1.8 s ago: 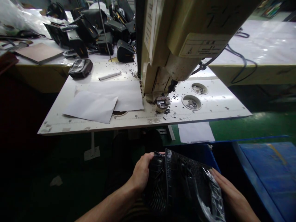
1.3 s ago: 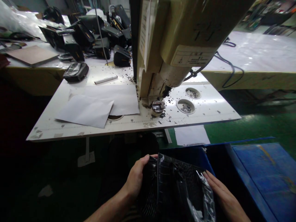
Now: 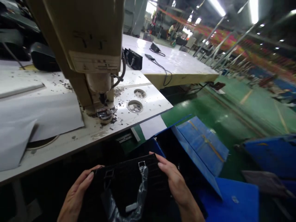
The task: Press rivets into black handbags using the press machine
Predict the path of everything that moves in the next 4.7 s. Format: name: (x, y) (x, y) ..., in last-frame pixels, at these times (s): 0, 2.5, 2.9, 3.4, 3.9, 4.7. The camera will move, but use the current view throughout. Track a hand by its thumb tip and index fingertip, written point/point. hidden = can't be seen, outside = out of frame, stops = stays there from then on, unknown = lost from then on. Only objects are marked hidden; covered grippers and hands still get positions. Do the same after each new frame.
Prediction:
black handbag with plastic-wrapped handles: (127, 192) (112, 182) (96, 193) (91, 156) (92, 143) (94, 130)
left hand: (93, 171)/(101, 168) (105, 183)/(102, 156) (108, 177)/(96, 162) (94, 137)/(99, 118) (100, 121)/(104, 117) (95, 113)/(98, 109)
right hand: (160, 161)/(153, 154) (129, 142)/(120, 144) (104, 158)/(100, 167) (109, 127)/(100, 140) (105, 118)/(99, 129) (108, 112)/(103, 125)

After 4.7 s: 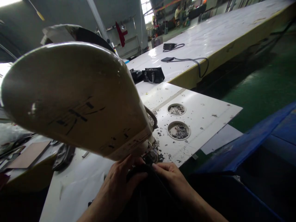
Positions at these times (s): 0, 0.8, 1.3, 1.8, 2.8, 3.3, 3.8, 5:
black handbag with plastic-wrapped handles: (148, 200) (150, 190) (148, 188) (148, 184) (147, 185) (148, 184) (148, 184) outside
left hand: (142, 172)/(142, 165) (142, 168)/(145, 165) (138, 167)/(140, 163) (139, 165)/(141, 161) (139, 165)/(141, 162) (139, 164)/(140, 161) (139, 164)/(142, 161) outside
right hand: (153, 164)/(154, 179) (154, 159)/(153, 172) (152, 159)/(153, 170) (154, 156)/(160, 162) unknown

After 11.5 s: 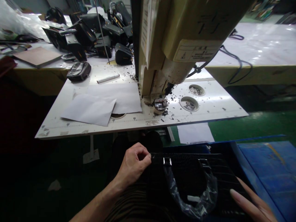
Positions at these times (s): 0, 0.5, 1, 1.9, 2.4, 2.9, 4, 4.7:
black handbag with plastic-wrapped handles: (191, 186) (192, 187) (193, 187) (194, 187) (189, 186) (186, 182) (165, 177) (168, 178)
left hand: (149, 156)/(150, 161) (150, 156)/(150, 161) (151, 155)/(152, 161) (152, 154)/(152, 162) (150, 155)/(152, 159) (152, 154)/(156, 152) (141, 146)/(137, 150) (137, 143)/(140, 148)

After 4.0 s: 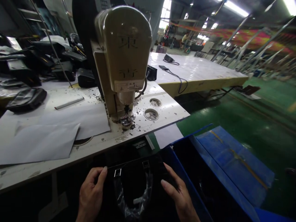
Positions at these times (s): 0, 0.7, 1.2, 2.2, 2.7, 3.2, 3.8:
black handbag with plastic-wrapped handles: (134, 191) (138, 191) (136, 190) (137, 190) (142, 186) (141, 191) (138, 187)
left hand: (108, 168)/(106, 173) (105, 166)/(109, 171) (101, 169)/(109, 165) (101, 172)/(102, 165) (107, 173)/(113, 167) (119, 180)/(111, 166) (119, 178)/(109, 167)
right hand: (164, 180)/(161, 165) (165, 177)/(162, 168) (163, 176)/(161, 169) (167, 180)/(165, 176) unknown

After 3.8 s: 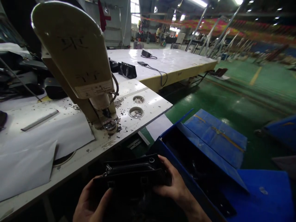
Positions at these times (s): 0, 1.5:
left hand: (108, 186)/(98, 177) (101, 173)/(110, 179)
right hand: (154, 189)/(155, 156) (182, 153)/(165, 148)

